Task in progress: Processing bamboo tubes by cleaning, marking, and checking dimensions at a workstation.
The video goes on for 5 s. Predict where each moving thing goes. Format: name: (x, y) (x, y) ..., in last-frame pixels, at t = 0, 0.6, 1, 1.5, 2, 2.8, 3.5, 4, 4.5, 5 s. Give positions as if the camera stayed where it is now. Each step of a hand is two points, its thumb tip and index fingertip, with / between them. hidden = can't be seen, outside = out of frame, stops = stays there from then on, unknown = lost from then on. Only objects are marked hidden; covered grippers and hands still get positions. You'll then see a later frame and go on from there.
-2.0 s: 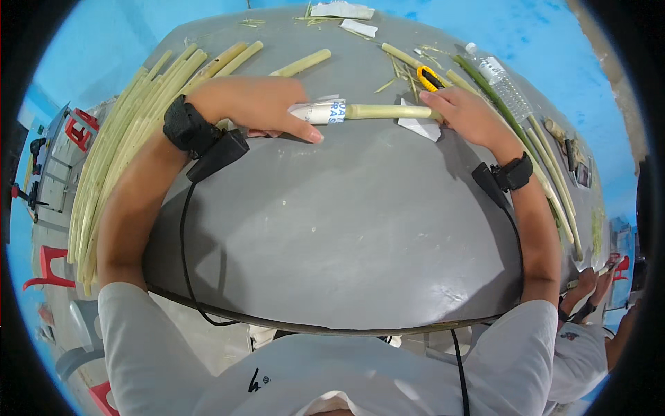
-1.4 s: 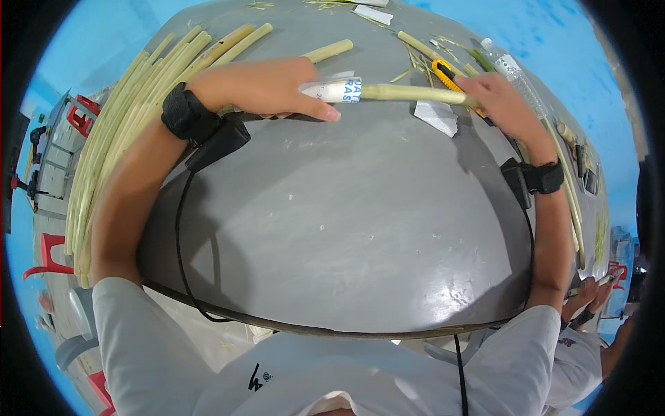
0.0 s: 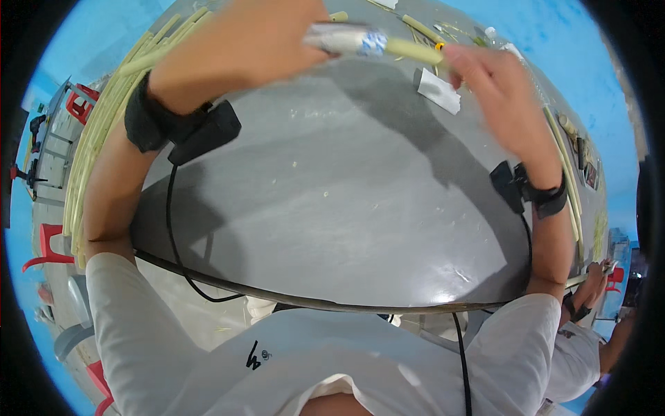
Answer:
pale green bamboo tube: (393, 46) (366, 5) (380, 16) (386, 23) (385, 39) (409, 36) (396, 68) (405, 63) (409, 53) (402, 26)
curled sandpaper sheet with blue print: (348, 40) (323, 2) (336, 11) (339, 19) (340, 33) (360, 30) (351, 66) (357, 58) (357, 49) (351, 22)
left hand: (321, 44)/(295, 41) (301, 14)/(271, 12) (311, 24)/(288, 16) (313, 34)/(296, 21) (316, 44)/(306, 22) (322, 39)/(314, 19) (328, 79)/(308, 59) (329, 73)/(307, 50) (326, 67)/(306, 43) (316, 43)/(302, 19)
right hand: (457, 52)/(473, 77) (497, 36)/(503, 68) (490, 38)/(496, 67) (486, 38)/(492, 67) (471, 45)/(479, 78) (490, 40)/(495, 68) (459, 56)/(467, 74) (460, 53)/(476, 78) (474, 48)/(485, 78) (500, 36)/(508, 67)

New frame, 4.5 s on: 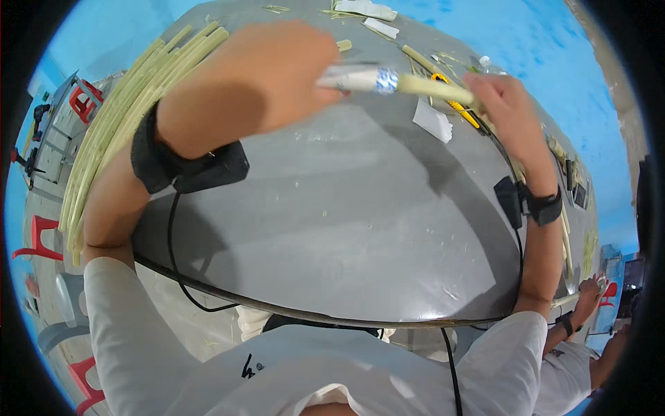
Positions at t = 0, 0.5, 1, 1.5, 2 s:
pale green bamboo tube: (405, 83) (401, 58) (406, 55) (403, 67) (397, 74)
curled sandpaper sheet with blue print: (359, 78) (355, 52) (357, 50) (358, 62) (353, 66)
left hand: (329, 94)/(311, 69) (321, 70)/(310, 46) (323, 62)/(293, 57) (322, 69)/(304, 56) (327, 77)/(320, 53)
right hand: (466, 79)/(476, 106) (491, 67)/(497, 96) (497, 65)/(497, 81) (480, 74)/(483, 89) (473, 74)/(477, 95)

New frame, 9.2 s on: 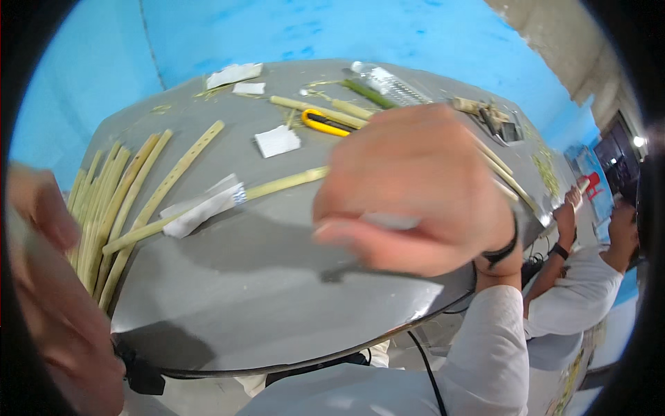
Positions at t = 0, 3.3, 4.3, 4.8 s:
right hand: (344, 209)/(332, 191) (302, 238)/(321, 216) unknown

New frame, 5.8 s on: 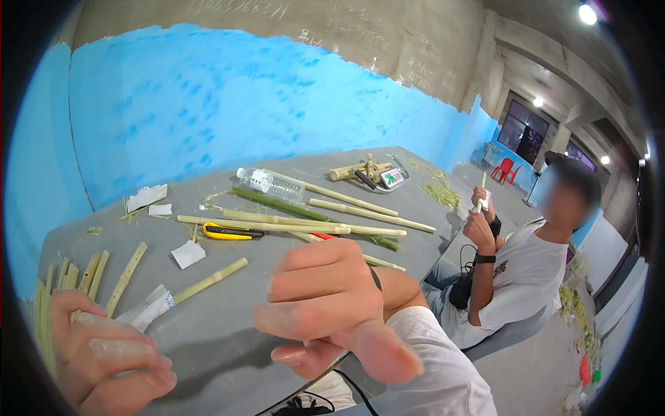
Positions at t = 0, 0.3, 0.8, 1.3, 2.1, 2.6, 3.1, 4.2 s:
pale green bamboo tube: (180, 297) (180, 297) (180, 297) (185, 302) (187, 296) (188, 293) (186, 294) (181, 281)
curled sandpaper sheet with blue print: (148, 309) (148, 309) (148, 309) (165, 310) (170, 307) (170, 303) (169, 304) (165, 291)
left hand: outside/(151, 389) (168, 410)/(147, 368) (141, 310)/(130, 288) (165, 322)/(148, 301) (171, 320)/(160, 305) (171, 319)/(161, 305) (172, 318)/(162, 304) (158, 305)/(159, 293)
right hand: (271, 330)/(420, 341) (245, 326)/(221, 334) (229, 243)/(213, 238) (223, 275)/(212, 264) (226, 271)/(215, 258) (224, 275)/(216, 264) (222, 280)/(218, 270) (222, 255)/(213, 239)

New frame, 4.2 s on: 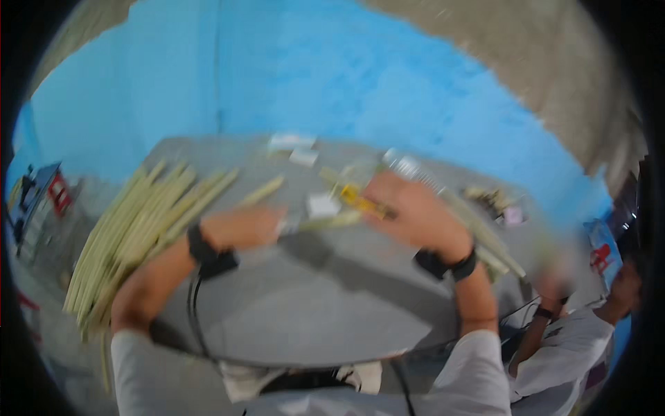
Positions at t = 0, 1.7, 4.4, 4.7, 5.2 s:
pale green bamboo tube: (304, 225) (258, 176) (337, 214) (318, 206) (295, 202)
curled sandpaper sheet with blue print: (285, 227) (214, 175) (315, 207) (290, 206) (269, 205)
left hand: (273, 236)/(278, 226) (229, 198)/(230, 179) (268, 227)/(252, 230) (270, 210)/(249, 213) (263, 215)/(256, 205)
right hand: (367, 217)/(365, 200) (464, 148)/(443, 140) (416, 170)/(403, 158) (361, 190)/(380, 205) (360, 183)/(379, 203)

